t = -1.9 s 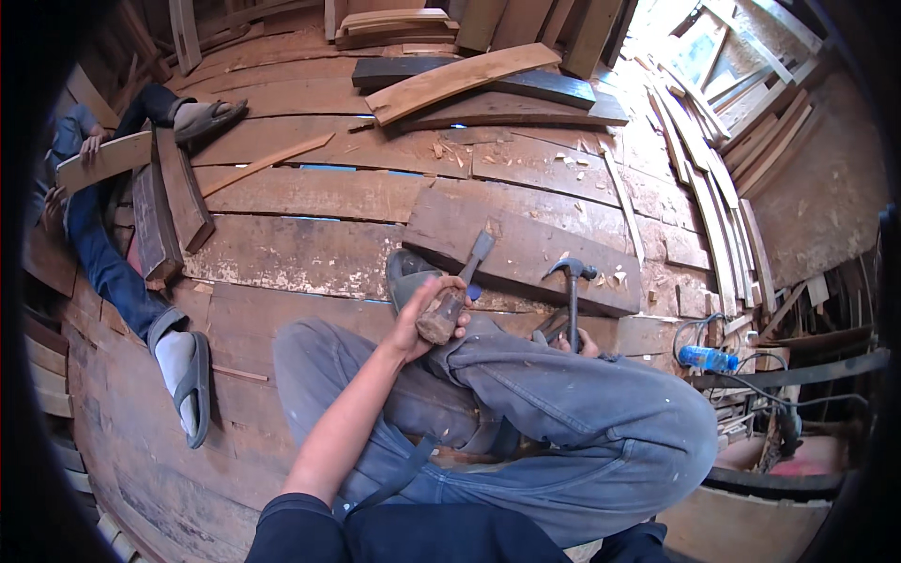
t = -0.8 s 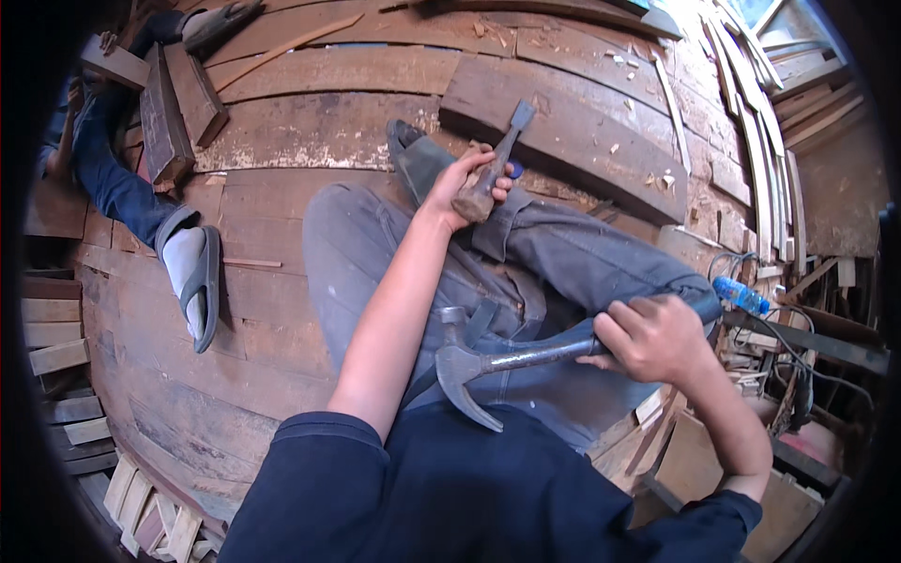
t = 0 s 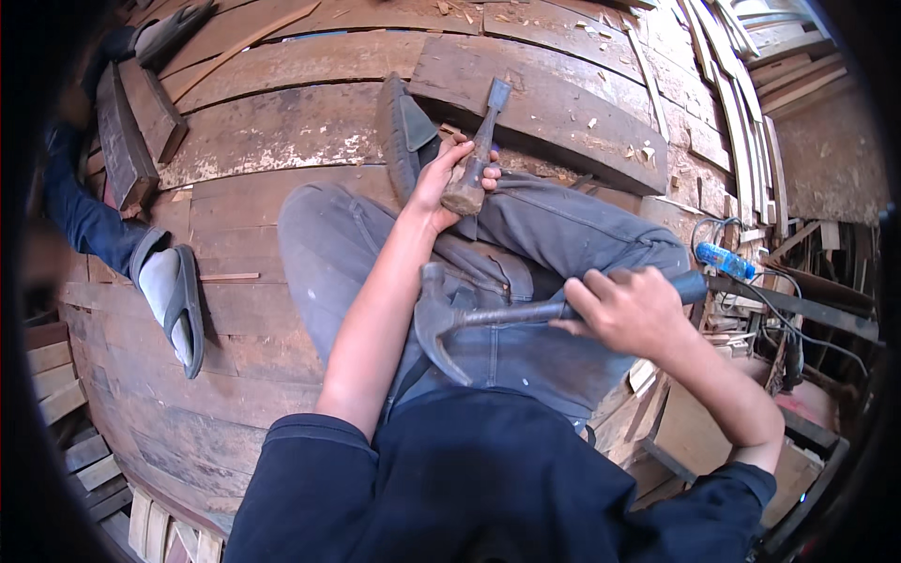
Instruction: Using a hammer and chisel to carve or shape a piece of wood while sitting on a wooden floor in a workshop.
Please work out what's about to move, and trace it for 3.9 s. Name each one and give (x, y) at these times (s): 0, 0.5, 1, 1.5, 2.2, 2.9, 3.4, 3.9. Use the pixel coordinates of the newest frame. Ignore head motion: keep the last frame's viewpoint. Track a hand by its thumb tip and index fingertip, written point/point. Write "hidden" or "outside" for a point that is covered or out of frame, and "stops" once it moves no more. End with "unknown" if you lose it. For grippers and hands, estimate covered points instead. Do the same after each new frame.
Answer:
wooden-handled chisel: (480, 148) (477, 146) (474, 141) (490, 153) (494, 153) stops
claw hammer with black grip: (546, 310) (549, 296) (548, 296) (546, 294) (568, 279) (576, 281) (586, 291) (570, 334)
left hand: (465, 141)/(475, 138) (465, 143)/(475, 134) (455, 139)/(467, 129) (478, 148)/(486, 139) (486, 147)/(489, 139) (489, 150)/(493, 141) stops
right hand: (560, 320)/(588, 294) (555, 319)/(583, 314) (550, 312)/(579, 313) (551, 313)/(581, 311) (578, 298)/(609, 286) (581, 320)/(614, 299) (592, 308)/(623, 291) (578, 331)/(602, 307)

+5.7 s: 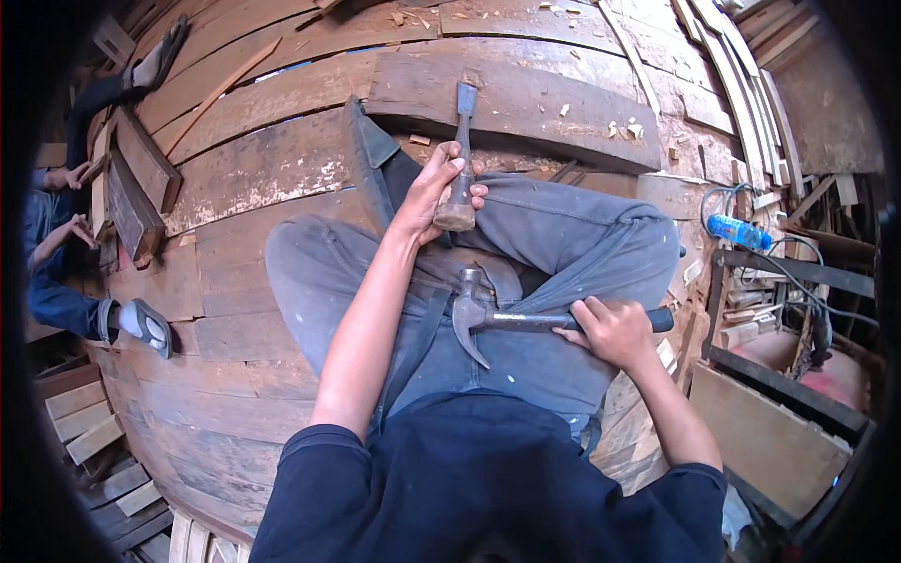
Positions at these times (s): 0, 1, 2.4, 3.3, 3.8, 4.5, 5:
wooden-handled chisel: (460, 156) (334, 139) (339, 139) (339, 141) (338, 135) stops
claw hammer with black grip: (552, 321) (551, 250) stops
left hand: (460, 160)/(459, 154) (352, 139)/(345, 130) (350, 138)/(344, 130) (349, 139)/(342, 131) (361, 134)/(354, 133) (360, 138)/(354, 138) (348, 140)/(339, 135)
right hand: (562, 329)/(585, 314) (575, 285)/(588, 271) (471, 102)/(469, 88) (444, 126)/(452, 86) (491, 119)/(497, 82) (440, 175)/(419, 132) (454, 155)/(439, 108)

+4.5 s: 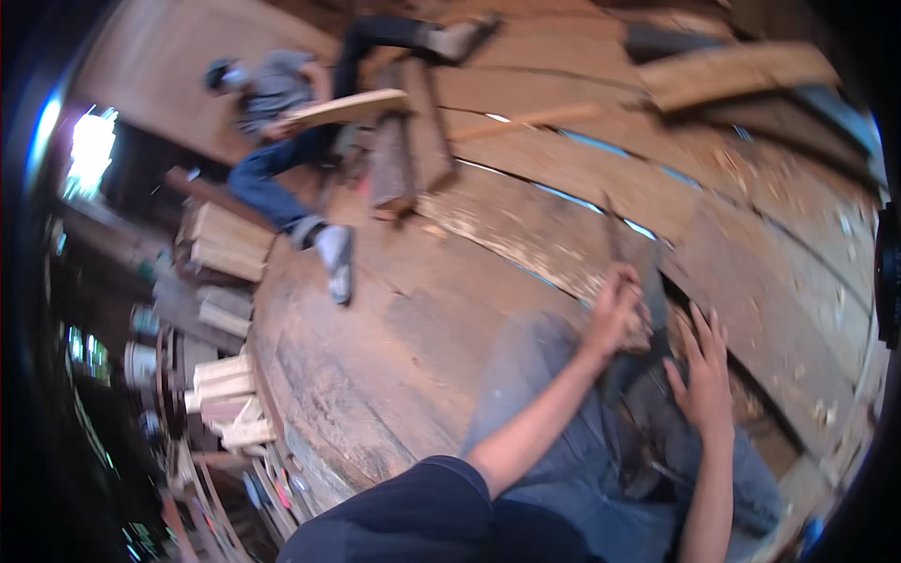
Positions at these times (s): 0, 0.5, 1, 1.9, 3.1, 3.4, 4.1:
wooden-handled chisel: (621, 267) (623, 275) (643, 271) (690, 356) (685, 279) (709, 241) (696, 223)
left hand: (640, 287)/(635, 280) (631, 289)/(625, 276) (648, 305)/(649, 270) (670, 355)/(694, 358) (666, 263)/(655, 226) (696, 189)/(687, 191) (679, 163)/(676, 168)
right hand: (676, 367)/(687, 320) (698, 365)/(716, 310) (679, 356)/(688, 323) (706, 443)/(721, 418) (717, 446)/(731, 420) (718, 445)/(733, 421) (710, 451)/(723, 435)

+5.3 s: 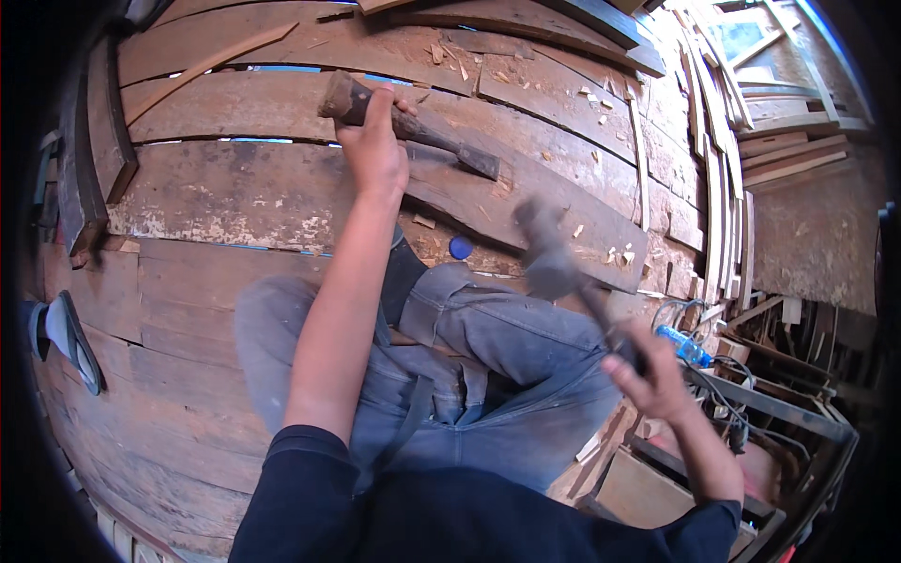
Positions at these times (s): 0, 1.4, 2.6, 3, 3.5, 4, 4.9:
wooden-handled chisel: (410, 128) (412, 136) (411, 114) (528, 78) (586, 126) (590, 132) (585, 110)
claw hammer with black grip: (594, 307) hidden (617, 241) (599, 239) (589, 236) stops
left hand: (388, 86)/(380, 89) (404, 101)/(401, 110) (379, 81)/(372, 71) (568, 12)/(550, 14) (661, 104)/(643, 100) (661, 127)/(651, 122) (652, 106)/(636, 98)

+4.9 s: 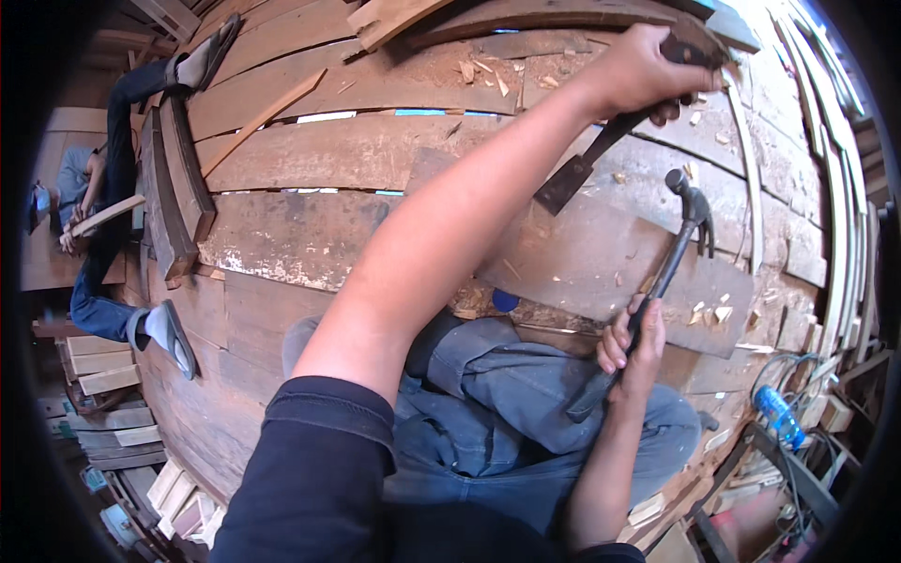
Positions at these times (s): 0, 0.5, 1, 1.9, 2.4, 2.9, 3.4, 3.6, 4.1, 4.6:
wooden-handled chisel: (631, 115) (637, 120) (633, 119) (632, 119) (630, 124) (628, 123) (627, 120) (625, 124) (597, 123) (595, 122)
claw hammer with black grip: (659, 286) (663, 285) (855, 239) (853, 165) (827, 172) (824, 165) (811, 182) (751, 240) (722, 265) (700, 260)
left hand: (724, 93)/(703, 84) (723, 103)/(694, 95) (713, 100)/(689, 96) (707, 98)/(686, 91) (706, 102)/(691, 95) (710, 102)/(683, 97) (706, 100)/(683, 95) (705, 102)/(681, 95) (674, 79)/(656, 79) (662, 90)/(645, 89)
right hand: (662, 300)/(635, 311) (665, 302)/(636, 307) (853, 263)/(846, 216) (859, 140)/(840, 118) (851, 165)/(827, 126) (835, 154)/(813, 139) (820, 172)/(797, 133) (766, 230)/(763, 197) (731, 272)/(736, 241) (712, 265)/(713, 238)

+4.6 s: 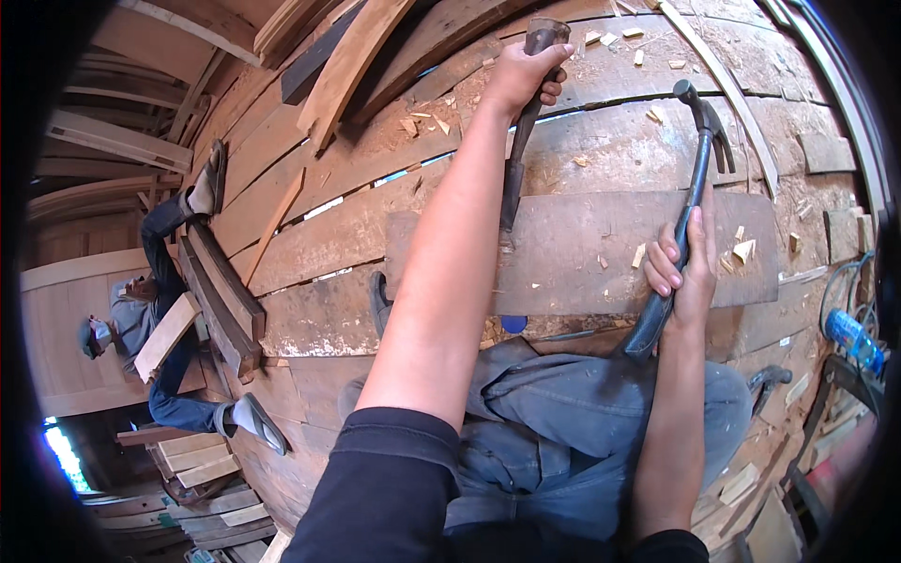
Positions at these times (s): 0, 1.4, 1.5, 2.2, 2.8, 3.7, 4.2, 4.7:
wooden-handled chisel: (528, 120) (598, 224) (608, 225) (594, 206) (627, 184) (627, 194) (634, 208) (644, 205)
claw hammer with black grip: (690, 211) (679, 241) (679, 248) (676, 240) hidden (791, 309) (821, 310) (805, 326)
left hand: (572, 52)/(560, 60) (714, 201)/(708, 184) (717, 213)/(711, 199) (715, 201)/(721, 168) (712, 204)/(679, 190) (717, 221)/(692, 204) (717, 233)/(693, 214) (712, 238)/(693, 220)
right hand: (701, 211)/(698, 179) (694, 201)/(680, 195) (695, 201)/(682, 199) (694, 205)/(680, 177) unknown

